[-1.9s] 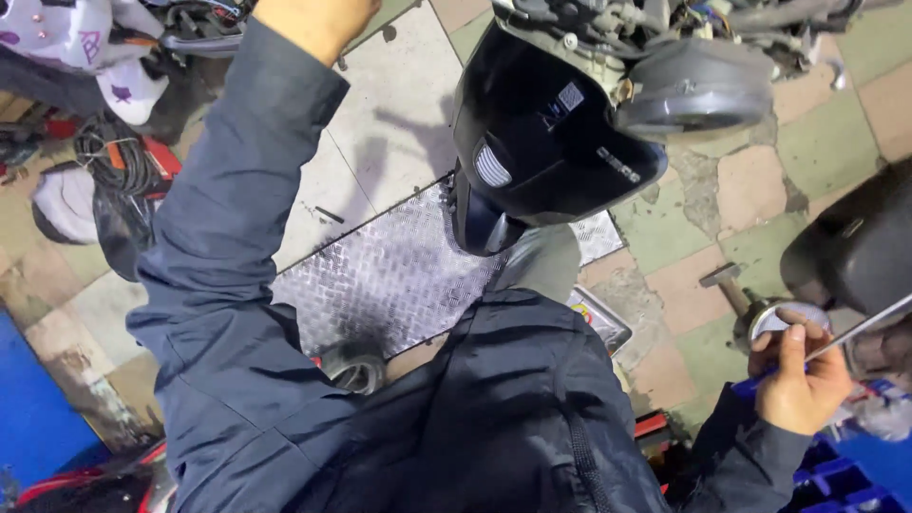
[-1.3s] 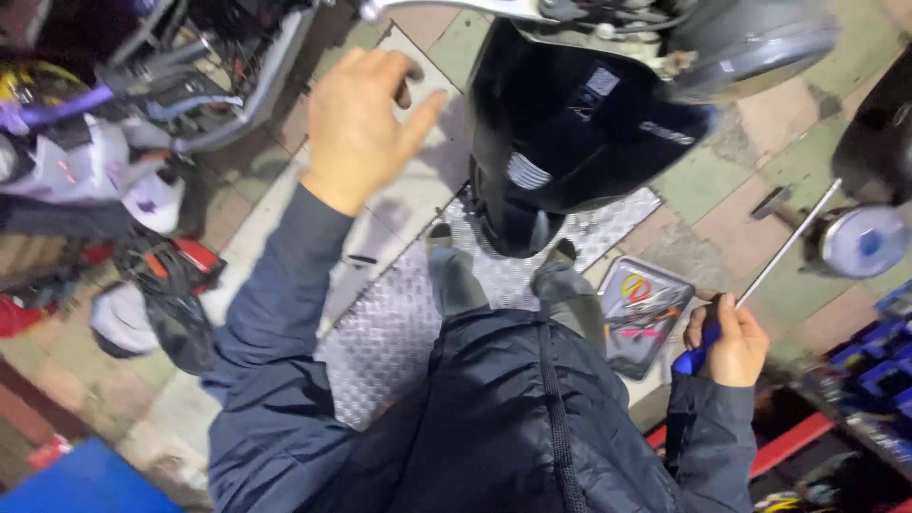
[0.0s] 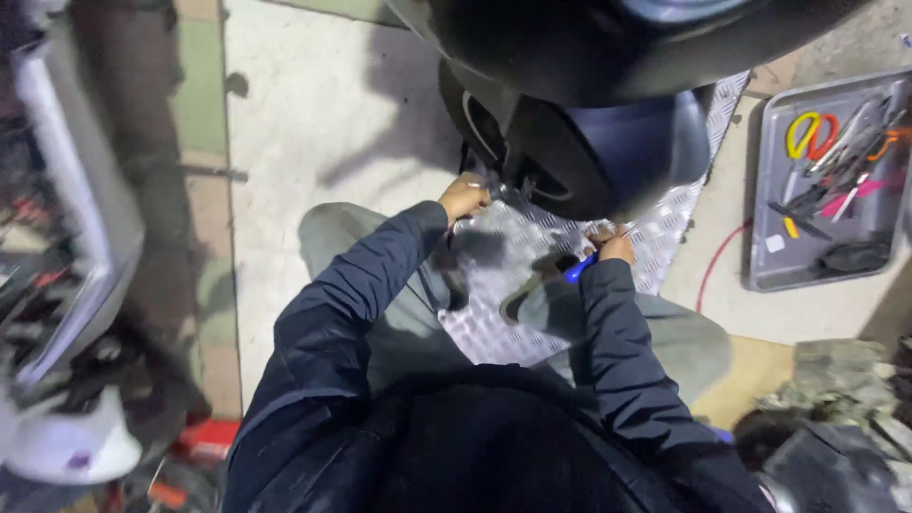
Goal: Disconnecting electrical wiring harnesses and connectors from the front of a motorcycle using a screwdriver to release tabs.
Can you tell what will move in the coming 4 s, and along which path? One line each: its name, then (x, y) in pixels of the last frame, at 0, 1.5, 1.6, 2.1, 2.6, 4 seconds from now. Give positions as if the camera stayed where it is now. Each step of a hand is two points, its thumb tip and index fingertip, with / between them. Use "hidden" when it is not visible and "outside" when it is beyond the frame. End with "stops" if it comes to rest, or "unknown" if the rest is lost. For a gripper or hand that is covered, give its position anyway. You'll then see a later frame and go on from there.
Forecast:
blue-handled screwdriver: (606, 249) (508, 246) (520, 241) (617, 244) (631, 262) hidden
left hand: (496, 205)/(485, 186) (534, 183)/(528, 176) (534, 184)/(528, 175) (531, 196)/(515, 184) (521, 210)/(500, 193) unknown
right hand: (600, 236)/(606, 225) (528, 212)/(514, 209) (543, 214)/(530, 209) (614, 220)/(608, 224) (617, 252)/(625, 247) unknown

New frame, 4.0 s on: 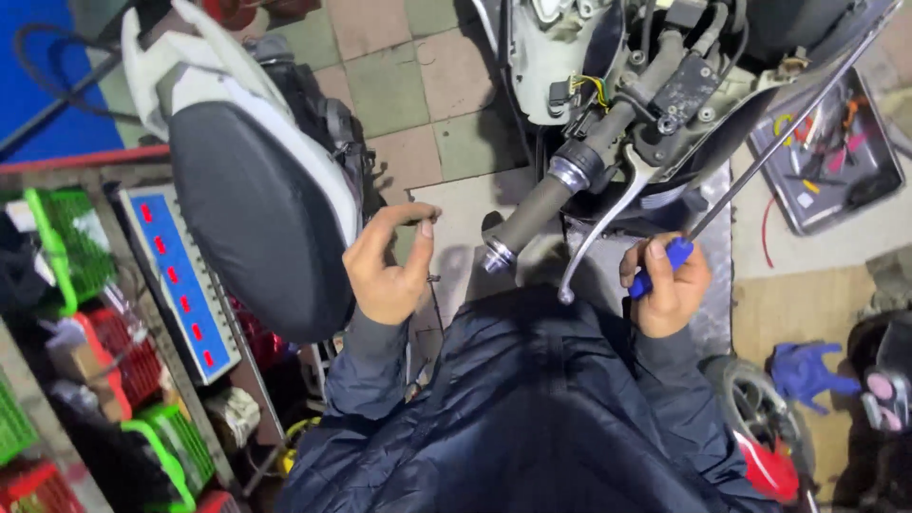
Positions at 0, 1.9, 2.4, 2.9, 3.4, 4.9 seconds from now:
blue-handled screwdriver: (741, 182) (635, 195) (628, 212) (648, 176) (727, 37) outside
left hand: (428, 216)/(436, 210) outside unknown
right hand: (658, 242)/(649, 252) (579, 171)/(575, 188) (590, 183)/(595, 190) (650, 142)/(600, 160) (706, 60)/(709, 62) outside

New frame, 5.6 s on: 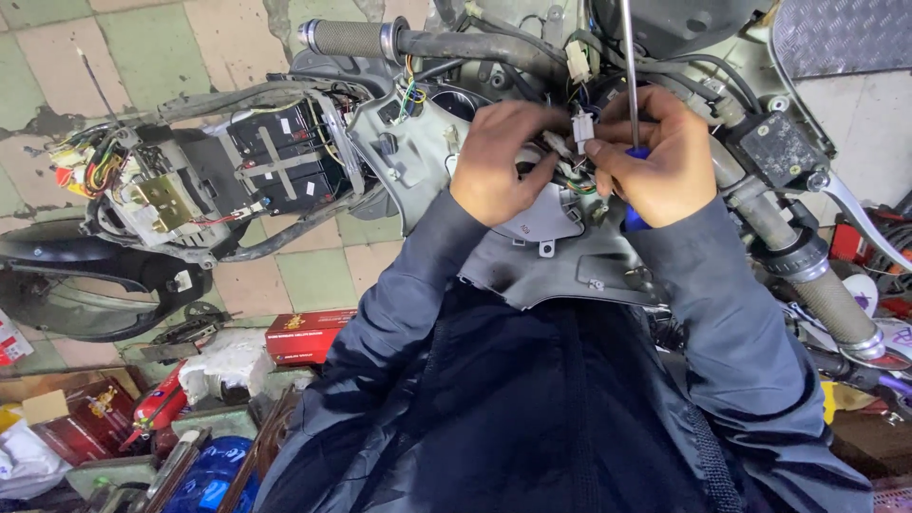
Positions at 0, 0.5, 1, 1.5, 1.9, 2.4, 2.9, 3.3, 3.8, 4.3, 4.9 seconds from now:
blue-handled screwdriver: (633, 93) (605, 76) (608, 51) (600, 44) (610, 51) (602, 50) (535, 49) (524, 52) (529, 54) (544, 41) (541, 47)
small white wire connector: (557, 144) hidden hidden hidden hidden (546, 105) (526, 90) (529, 104) (538, 107) (528, 98) (519, 104)
left hand: (554, 154)/(559, 114) (578, 98)/(566, 70) (574, 88)/(560, 69) (577, 77)/(562, 62) (582, 68)/(544, 46) (551, 132)/(540, 101) (533, 97)/(523, 76) (536, 109)/(521, 93) (547, 110)/(536, 98) (548, 107)/(521, 89) (539, 93)/(518, 123)
right hand: (590, 144)/(606, 124) (589, 146)/(599, 116) (585, 108)/(595, 120) (590, 94)/(610, 131) (598, 93)/(616, 131) (602, 108)/(576, 105) (553, 88)/(545, 93) (557, 93)/(551, 92) (554, 94)/(553, 78) (566, 79)/(550, 98) (559, 88)/(548, 101)

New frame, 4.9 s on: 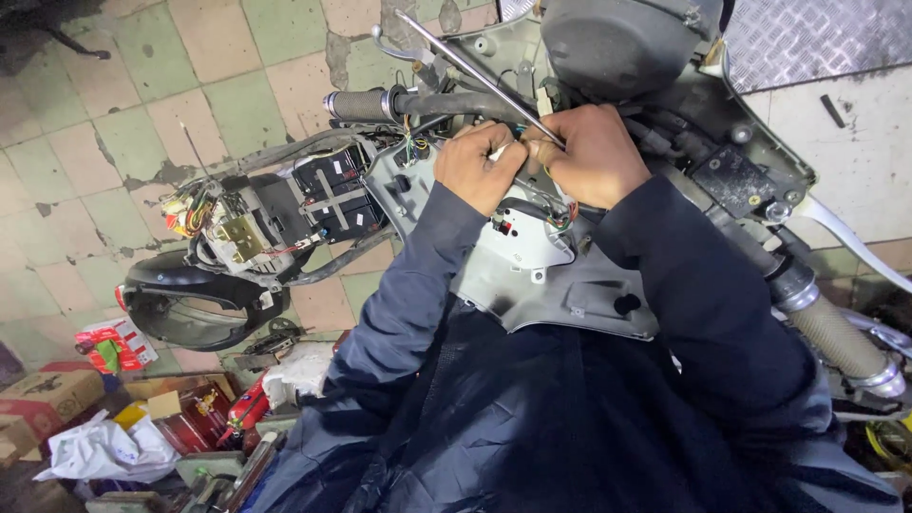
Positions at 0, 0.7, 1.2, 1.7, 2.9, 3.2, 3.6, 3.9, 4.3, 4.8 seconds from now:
blue-handled screwdriver: (513, 103) (512, 109) (533, 102) outside outside outside hidden outside outside outside
left hand: (515, 142)/(500, 169) (515, 162)/(505, 171) (517, 152)/(519, 145) (809, 311)/(798, 278) outside outside unknown
right hand: (533, 137)/(526, 147) (529, 145)/(521, 148) (534, 137)/(528, 146) outside outside outside unknown

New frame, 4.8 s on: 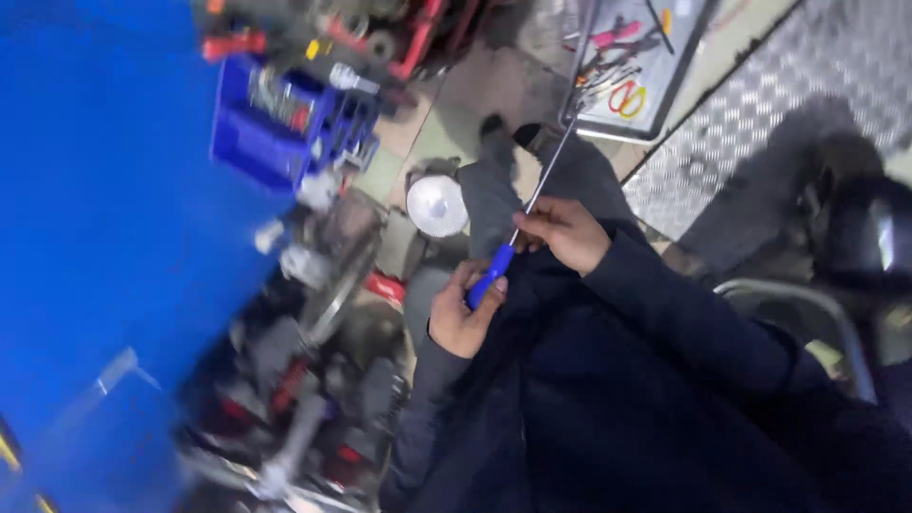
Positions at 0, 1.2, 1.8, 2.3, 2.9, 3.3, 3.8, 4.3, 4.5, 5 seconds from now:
blue-handled screwdriver: (527, 211) (580, 126) (582, 124) (572, 117) (570, 119) (610, 150) (675, 317) hidden hidden hidden
thin metal rod with bent end: hidden hidden hidden hidden hidden (605, 211) (605, 342) (686, 439) outside outside
left hand: (502, 283)/(493, 269) (587, 144)/(582, 158) (588, 137)/(585, 148) (579, 132)/(575, 138) (575, 136)/(571, 137) (596, 172)/(592, 156) (664, 316)/(659, 306) (713, 363)/(711, 359) (807, 432)/(813, 427) outside
right hand: (510, 217)/(515, 232) (615, 112)/(617, 115) (613, 112)/(610, 109) (598, 132)/(613, 128) (591, 145)/(595, 150) (602, 202)/(604, 202) (616, 341)/(610, 340) (693, 438)/(685, 436) outside outside

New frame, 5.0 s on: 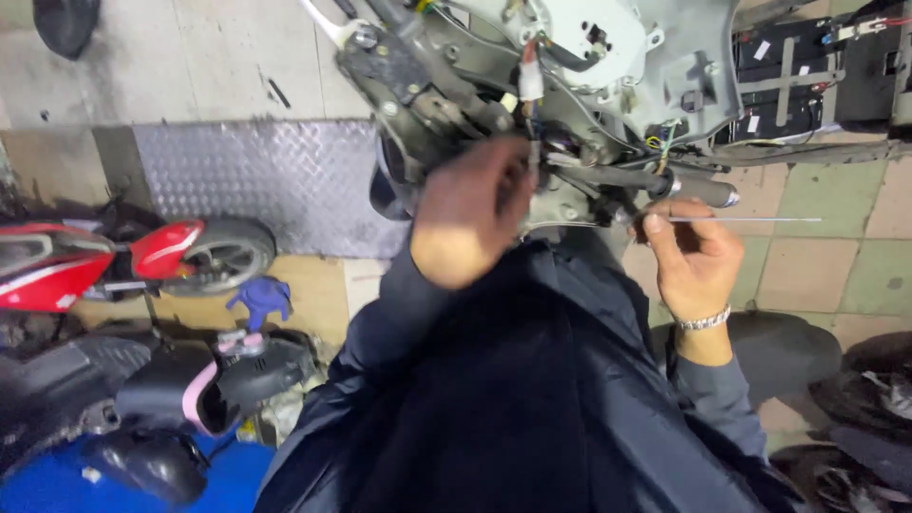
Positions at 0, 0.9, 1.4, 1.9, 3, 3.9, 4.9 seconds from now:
thin metal rod with bent end: (738, 219) (775, 137) (681, 133) (686, 134) (642, 148) (676, 65) (653, 108)
left hand: (531, 178)/(529, 155) (570, 138)/(553, 113) (582, 136)/(574, 110) (582, 138)/(569, 112) (587, 141)/(567, 127) (586, 124)/(564, 112) (588, 125)/(563, 113)
right hand: (646, 214)/(651, 213) (757, 108)/(717, 150) (635, 130)/(634, 122) (623, 128)/(657, 124) (581, 130)/(570, 118) (611, 95)/(606, 95) (577, 123)/(593, 115)

